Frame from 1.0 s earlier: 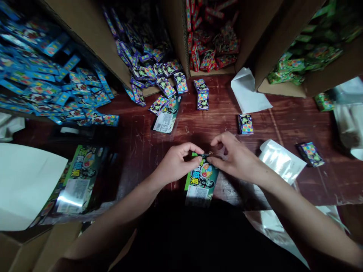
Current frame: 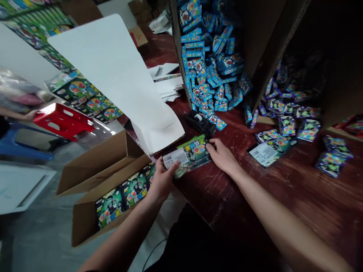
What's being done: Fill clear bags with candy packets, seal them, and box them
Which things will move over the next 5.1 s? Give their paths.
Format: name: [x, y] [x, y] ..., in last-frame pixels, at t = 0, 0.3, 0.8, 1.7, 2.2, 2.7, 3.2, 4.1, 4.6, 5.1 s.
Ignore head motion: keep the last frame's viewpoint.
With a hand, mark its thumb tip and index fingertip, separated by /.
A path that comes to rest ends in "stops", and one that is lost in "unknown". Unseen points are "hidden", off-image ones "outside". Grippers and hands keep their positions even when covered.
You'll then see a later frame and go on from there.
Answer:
filled green-printed candy bag: [186, 156] [199, 174] [209, 157] [209, 148] [202, 146] [205, 151] [142, 114] hidden hidden [174, 108]
stack of filled candy bags: [188, 164] [205, 192] [212, 173] [209, 159] [199, 161] [207, 161] [146, 121] hidden hidden [177, 115]
clear bag with green print: [271, 151] [271, 151] [271, 151] [271, 151] [271, 151] [271, 151] [271, 151] [271, 151] [266, 147] [262, 176]
left hand: [180, 162]/[171, 156] [187, 180]/[183, 173] unknown
right hand: [209, 146]/[208, 145] [225, 169]/[225, 168] [228, 152]/[225, 155] [224, 156]/[227, 141] [221, 168]/[221, 148] [218, 173]/[224, 141] [206, 162]/[219, 129] [234, 170]/[244, 147] [255, 173]/[266, 154] [257, 215]/[257, 194]

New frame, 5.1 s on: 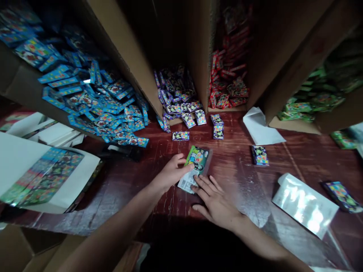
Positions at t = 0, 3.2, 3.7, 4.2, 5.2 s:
stack of empty printed bags: hidden outside [324, 156] [285, 155] [230, 153]
left hand: [194, 166]/[187, 156] outside/[327, 124] [343, 150]/[301, 133] unknown
right hand: [196, 207]/[191, 188] outside [339, 170]/[327, 160] outside [236, 179]/[239, 173]

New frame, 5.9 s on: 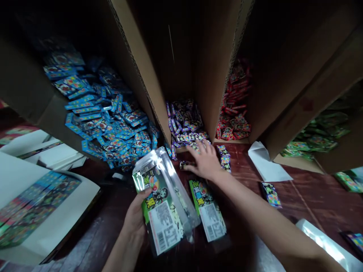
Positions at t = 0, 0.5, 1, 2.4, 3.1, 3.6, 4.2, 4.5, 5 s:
clear bag with green print: [207, 209] [207, 209] [207, 209] [207, 209] [194, 226] [186, 225] stops
stack of empty printed bags: [163, 202] [181, 190] [188, 175] [219, 176] [209, 173] stops
blue candy packet: hidden hidden hidden [146, 170] [146, 170] [160, 166] [176, 162] [239, 222] [244, 231]
purple candy packet: hidden hidden hidden hidden hidden hidden [234, 198] [261, 225] [265, 234]
bunch of purple candy packets: [196, 147] [215, 153] [214, 152] [230, 154] stops
left hand: [155, 192]/[158, 187] [174, 177]/[174, 172] [186, 166]/[185, 163] [212, 171]/[203, 160] [200, 246]/[202, 207] [167, 173]/[164, 162] [185, 167]/[181, 160] [247, 222]/[244, 210] [249, 246]/[253, 207]
right hand: [186, 166]/[190, 147] [204, 173]/[204, 161] [203, 184]/[197, 166] [224, 173]/[220, 171] [216, 189]/[216, 175] [176, 168]/[183, 155] [241, 191]/[234, 182] [262, 228]/[252, 205] [265, 251]/[258, 214]

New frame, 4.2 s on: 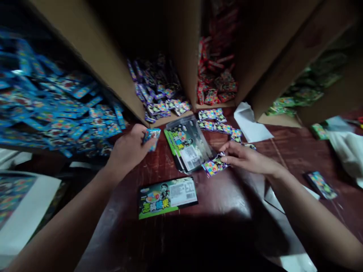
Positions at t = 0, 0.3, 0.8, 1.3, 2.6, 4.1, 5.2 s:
clear bag with green print: [167, 196] [167, 196] [167, 196] [170, 195] [187, 201] [201, 194] [210, 191]
blue candy packet: [151, 138] [220, 184] [224, 188] [227, 189] [222, 201] hidden hidden
purple candy packet: [215, 165] [239, 183] [241, 189] [244, 193] [239, 207] [233, 196] hidden
left hand: [159, 141]/[154, 134] [226, 184]/[224, 174] [227, 201]/[233, 170] [202, 215]/[204, 173] [212, 189]/[209, 189] [207, 210]/[209, 181] [221, 109]/[227, 96]
right hand: [221, 158]/[215, 150] [239, 186]/[232, 167] [240, 202]/[237, 174] [236, 205]/[233, 178] [231, 219]/[228, 192] [236, 212]/[233, 186] [273, 110]/[267, 96]

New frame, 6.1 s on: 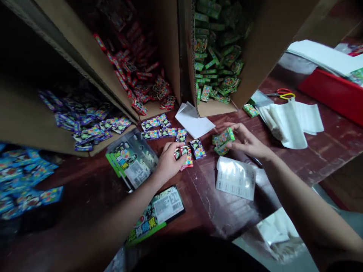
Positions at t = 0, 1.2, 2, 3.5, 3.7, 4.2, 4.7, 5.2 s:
clear bag with green print: [154, 215] [154, 215] [161, 223] [156, 220] [138, 229] [86, 224] stops
clear bag with green print: hidden hidden hidden hidden hidden [121, 175] [143, 229] [134, 252]
red candy packet: [178, 156] [203, 219] [190, 222] [180, 215] hidden hidden hidden hidden
green candy packet: [223, 138] [217, 221] [197, 221] hidden hidden hidden hidden hidden
left hand: [184, 154]/[184, 146] [207, 235]/[208, 195] [173, 241]/[175, 205] [168, 242]/[166, 204] [147, 245]/[142, 208] [109, 218]/[94, 195] [158, 206]/[164, 197] [154, 217]/[159, 204]
right hand: [229, 145]/[231, 134] [212, 241]/[209, 198] [197, 240]/[187, 206] [186, 241]/[182, 208] [169, 235]/[166, 205] [142, 173]/[155, 174] [164, 197]/[156, 184] [158, 201]/[158, 190]

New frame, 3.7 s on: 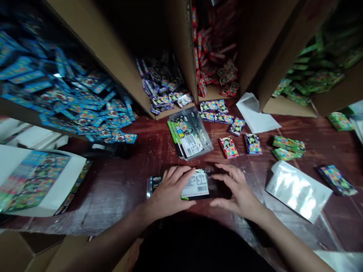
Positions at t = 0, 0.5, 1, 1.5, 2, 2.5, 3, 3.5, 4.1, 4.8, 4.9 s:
clear bag with green print: [180, 185] [147, 164] stops
clear bag with green print: hidden [190, 135] [211, 182] [205, 194] [200, 212] [212, 224] [204, 199] [209, 187] stops
blue candy packet: [128, 138] [128, 138] [128, 138] [128, 138] [128, 138] [128, 138] [128, 138] [130, 136] [236, 184] [225, 182] [225, 181]
purple candy packet: [237, 126] [237, 126] [237, 126] [237, 126] [237, 126] [237, 126] [237, 126] [236, 126] [251, 141] [242, 184] [241, 185]
left hand: [190, 199]/[194, 170] [169, 166]/[161, 144] [215, 173]/[218, 168] [214, 178]/[215, 171] [209, 191]/[211, 192] [220, 215]/[217, 200] [193, 185]/[192, 190] [136, 131]/[115, 129] [241, 189]/[243, 157] [232, 193]/[239, 158] [231, 194]/[238, 158]
right hand: [214, 201]/[215, 176] [202, 141]/[209, 147] [223, 167]/[222, 153] [219, 168]/[221, 159] [221, 186]/[225, 186] [239, 194]/[233, 192] [213, 179]/[216, 181] [231, 144]/[232, 124] [250, 142]/[257, 136] [264, 202]/[242, 172] [256, 198]/[240, 171]

